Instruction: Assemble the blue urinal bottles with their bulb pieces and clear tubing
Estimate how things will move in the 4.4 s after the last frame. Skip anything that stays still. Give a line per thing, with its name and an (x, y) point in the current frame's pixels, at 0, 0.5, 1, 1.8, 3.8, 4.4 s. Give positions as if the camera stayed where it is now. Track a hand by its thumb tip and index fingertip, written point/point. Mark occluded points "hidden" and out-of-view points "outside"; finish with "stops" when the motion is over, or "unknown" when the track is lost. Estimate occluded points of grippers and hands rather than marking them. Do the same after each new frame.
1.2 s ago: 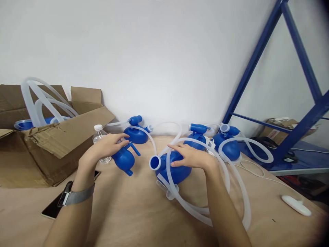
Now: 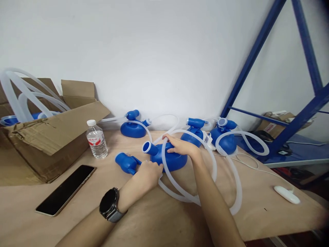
blue urinal bottle: (171, 158) (171, 160) (170, 160) (170, 161) (168, 168) (168, 170)
clear tubing with cap: (177, 197) (174, 199) (169, 204) (167, 200) (178, 193) (179, 190)
right hand: (168, 151)/(161, 138) (171, 152)/(167, 144) (174, 151)/(169, 144) (174, 153)/(169, 145) (167, 157)/(167, 150) (167, 159)/(168, 151)

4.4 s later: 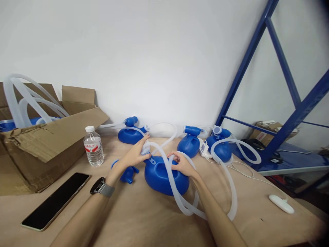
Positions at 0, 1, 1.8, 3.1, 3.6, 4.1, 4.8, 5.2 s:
blue urinal bottle: (166, 178) (168, 177) (169, 175) hidden hidden (165, 180) (165, 187) (165, 187)
clear tubing with cap: (177, 198) (181, 203) (183, 201) (185, 192) (184, 192) (184, 196) (207, 178) (205, 179)
left hand: (151, 154)/(150, 139) (150, 145)/(151, 147) (149, 143)/(152, 146) (153, 152)/(156, 143) (153, 152)/(156, 143) (155, 153)/(157, 143) (138, 160)/(142, 145) (126, 172)/(129, 161)

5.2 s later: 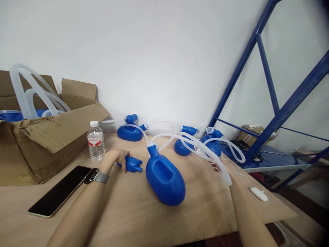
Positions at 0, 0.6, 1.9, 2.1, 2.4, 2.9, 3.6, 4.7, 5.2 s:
blue bulb piece with handle: (131, 165) (125, 124) (136, 121) (136, 124) (137, 127) (139, 132) (136, 134) (140, 132) (141, 133)
clear tubing with cap: (199, 172) (196, 173) (162, 183) (164, 182) (165, 185) (165, 182) (164, 185) (152, 179) (155, 176)
left hand: (128, 165)/(130, 155) (124, 132)/(118, 119) (133, 128)/(122, 102) (130, 127)/(130, 113) (132, 131)/(136, 125) (130, 136)/(140, 128) (130, 137)/(137, 130) (118, 114)/(114, 137) unknown

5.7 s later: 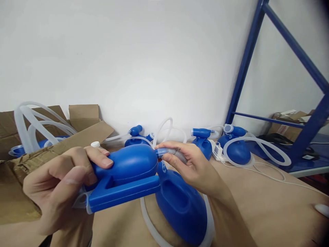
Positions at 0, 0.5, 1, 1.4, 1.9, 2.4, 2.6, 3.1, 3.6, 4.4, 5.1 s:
blue bulb piece with handle: (131, 159) (132, 160) (127, 157) (134, 150) (128, 150) (130, 150) (134, 153) (140, 155) (141, 155) (142, 154) (147, 153)
clear tubing with cap: (150, 225) (149, 227) (150, 223) (140, 224) (143, 223) (144, 223) (143, 222) (145, 223) (146, 224) (146, 223) (148, 221)
right hand: (161, 153)/(153, 148) (161, 153)/(153, 148) (159, 150)/(151, 145) (168, 135)/(161, 138) (172, 137)/(175, 153) (172, 141)/(172, 137) (167, 145)/(169, 142) (166, 146)/(163, 145) (167, 144)/(163, 146) (164, 142)/(160, 141) (168, 139)/(165, 138)

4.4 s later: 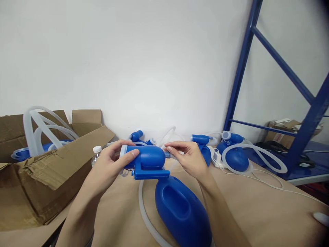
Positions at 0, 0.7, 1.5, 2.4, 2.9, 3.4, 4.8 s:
blue urinal bottle: (182, 211) (182, 211) (182, 211) (182, 211) (181, 212) (185, 225) (164, 155)
blue bulb piece with handle: (146, 158) (150, 157) (151, 155) (110, 131) (142, 149) (173, 177) (168, 138)
clear tubing with cap: (149, 226) hidden hidden (170, 207) (173, 240) outside (170, 155)
left hand: (140, 148)/(136, 147) (141, 149)/(139, 147) (144, 145)/(142, 149) (106, 133)/(97, 130) (141, 162)/(132, 147) (166, 187)/(174, 173) unknown
right hand: (166, 147)/(162, 146) (170, 145)/(167, 144) (171, 144)/(166, 143) (184, 151)/(183, 134) (183, 197)/(176, 173) (195, 232)/(190, 203) (160, 153)/(169, 150)

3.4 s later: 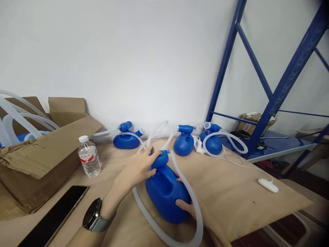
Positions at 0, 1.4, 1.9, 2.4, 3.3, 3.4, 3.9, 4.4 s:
blue urinal bottle: (168, 194) (153, 143) (150, 141) stops
blue bulb piece with handle: (159, 159) (157, 127) stops
clear tubing with cap: (172, 242) (157, 141) (144, 145) stops
blue urinal bottle: (184, 145) (184, 145) (184, 145) (180, 146) (155, 207) (155, 207) (158, 200) (156, 190)
blue bulb piece with handle: (186, 129) (186, 129) (186, 129) (184, 130) (165, 167) (165, 167) (159, 160) (156, 156)
clear tubing with cap: hidden (169, 121) (169, 121) (167, 134) (186, 151) (188, 151) (194, 138) (185, 137)
clear plastic lid with strap: hidden (174, 129) (174, 129) (174, 129) (162, 144) (160, 146) (145, 163) (145, 159)
right hand: (176, 198)/(173, 179) (148, 141)/(158, 139) (165, 146)/(164, 142) (174, 149)/(177, 142) (144, 239)/(144, 202) (143, 244)/(143, 206) (163, 171)/(162, 151) (152, 169)/(151, 154)

